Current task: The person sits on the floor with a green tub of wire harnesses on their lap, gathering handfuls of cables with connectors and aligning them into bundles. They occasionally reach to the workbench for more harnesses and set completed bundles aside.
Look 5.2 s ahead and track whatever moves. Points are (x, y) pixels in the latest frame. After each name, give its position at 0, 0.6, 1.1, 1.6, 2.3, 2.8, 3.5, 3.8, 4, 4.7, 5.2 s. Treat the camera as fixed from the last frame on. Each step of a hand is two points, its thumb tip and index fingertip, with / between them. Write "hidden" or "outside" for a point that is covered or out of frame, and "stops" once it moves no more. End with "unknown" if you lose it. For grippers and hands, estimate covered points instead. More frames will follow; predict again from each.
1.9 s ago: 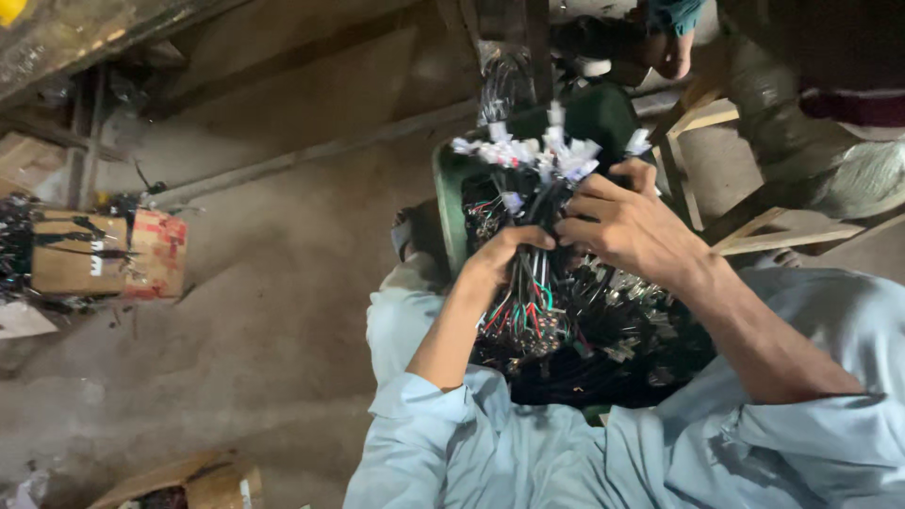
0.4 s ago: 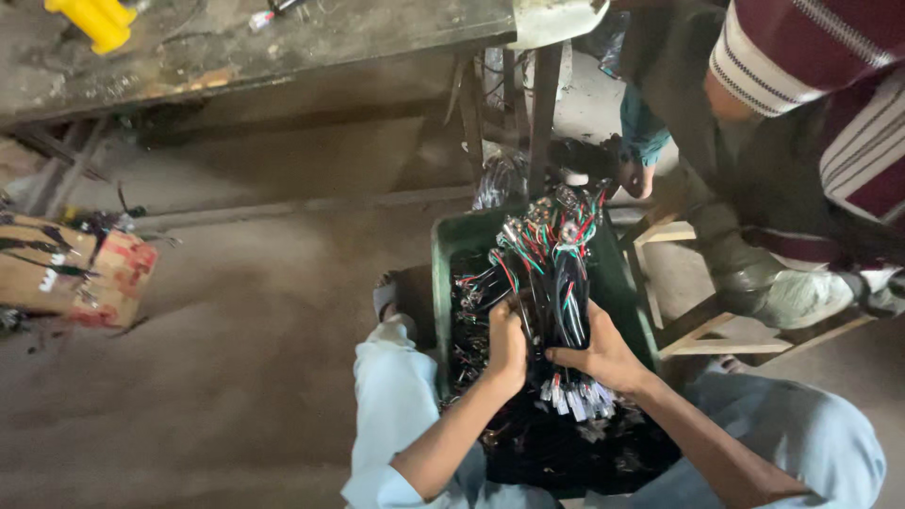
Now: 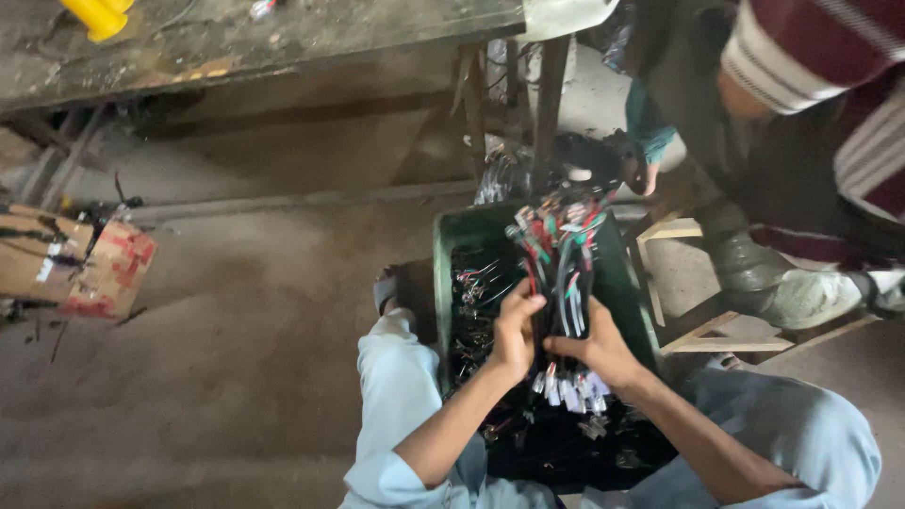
bundle of black wire harnesses: (563, 304) (579, 306) (562, 316) (538, 318) (550, 327) (547, 327) (543, 325) (537, 326) (544, 327) (538, 323) (546, 337)
smaller bundle of black wire harnesses: hidden hidden hidden hidden hidden (608, 279) (604, 293) (603, 299) (607, 301) (624, 309) (621, 313)
left hand: (542, 299)/(556, 277) (516, 264)/(519, 246) (594, 316)/(562, 284) (539, 308)/(558, 274) (559, 311)/(540, 292) (567, 313)/(547, 298) (552, 308)/(553, 295) (549, 308)/(553, 298) (556, 316)/(549, 295) (552, 309)/(534, 286) (560, 331)/(561, 311)
right hand: (548, 345)/(551, 305) (554, 346)/(558, 313) (551, 365)/(565, 311) (604, 293)/(596, 302) (580, 302)/(568, 289) (600, 296)/(591, 298) (567, 320)/(578, 320) (590, 303)/(584, 306) (573, 316)/(571, 318) (600, 298)/(593, 310) (589, 304)/(580, 309)

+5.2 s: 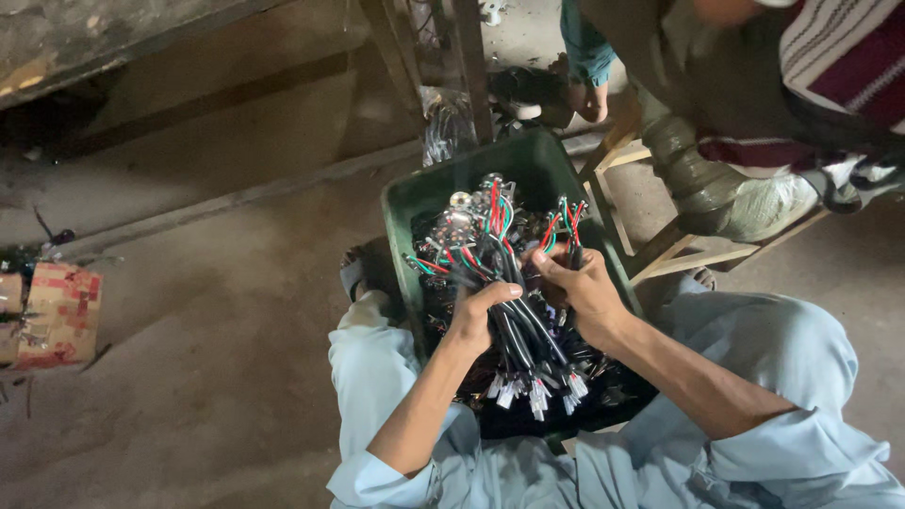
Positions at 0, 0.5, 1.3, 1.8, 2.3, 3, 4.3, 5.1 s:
bundle of black wire harnesses: (501, 300) (489, 294) (509, 305) (493, 315) (452, 288) (478, 294) (501, 299) (493, 298)
smaller bundle of black wire harnesses: (571, 260) (609, 231) (568, 266) (622, 230) (618, 239) (607, 252) (566, 273) (590, 264)
left hand: (513, 292)/(512, 269) (476, 276)/(489, 255) (519, 292)/(520, 278) (516, 307)/(532, 293) (446, 241)/(455, 226) (490, 257)/(482, 245) (517, 270)/(515, 257) (500, 267)/(502, 258)
right hand: (536, 258)/(529, 265) (596, 211)/(581, 228) (528, 272)/(534, 275) (583, 211)/(584, 220) (574, 235)/(582, 240) (562, 245)/(578, 251) (526, 283)/(529, 275) (569, 242)/(567, 261)

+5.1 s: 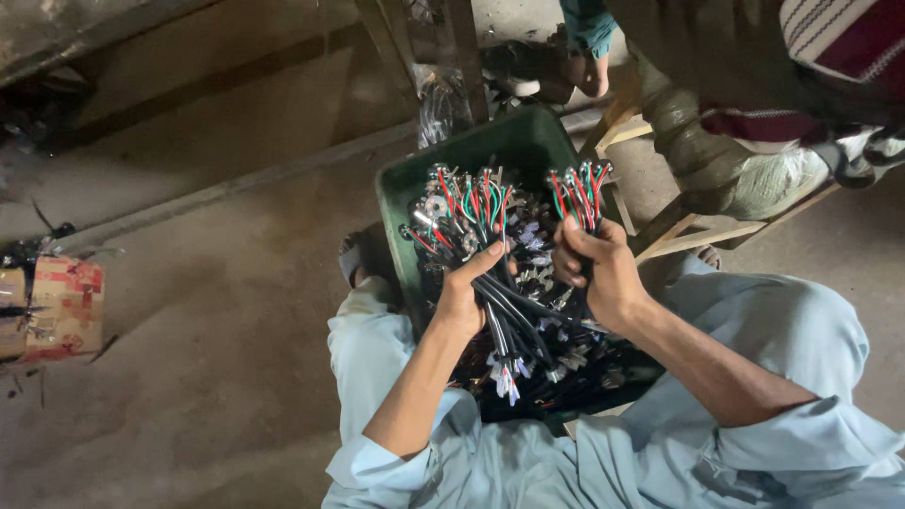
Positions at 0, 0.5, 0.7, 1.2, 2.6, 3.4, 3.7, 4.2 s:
smaller bundle of black wire harnesses: (588, 243) (580, 243) (580, 243) (569, 251) (563, 249) (581, 240) (570, 252) (581, 248)
left hand: (496, 248)/(498, 239) (491, 247)/(492, 239) (491, 248)/(492, 238) (509, 251)/(505, 240) (500, 243)/(505, 234) (493, 241)/(491, 233) (497, 243)/(488, 227) (522, 257)/(515, 243)
right hand: (566, 220)/(564, 240) (552, 237)/(532, 239) (553, 242)/(535, 256) (515, 257)/(515, 245) (518, 257)/(529, 256) (552, 218)/(546, 237) (528, 247)/(531, 255) (533, 243)/(533, 244)

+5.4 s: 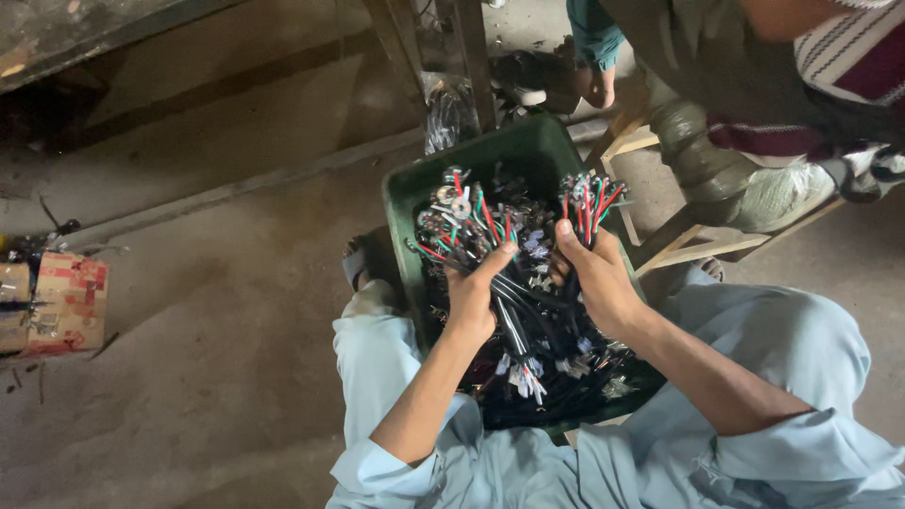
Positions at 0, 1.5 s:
right hand: (559, 221)/(554, 246) (546, 242)/(551, 246)

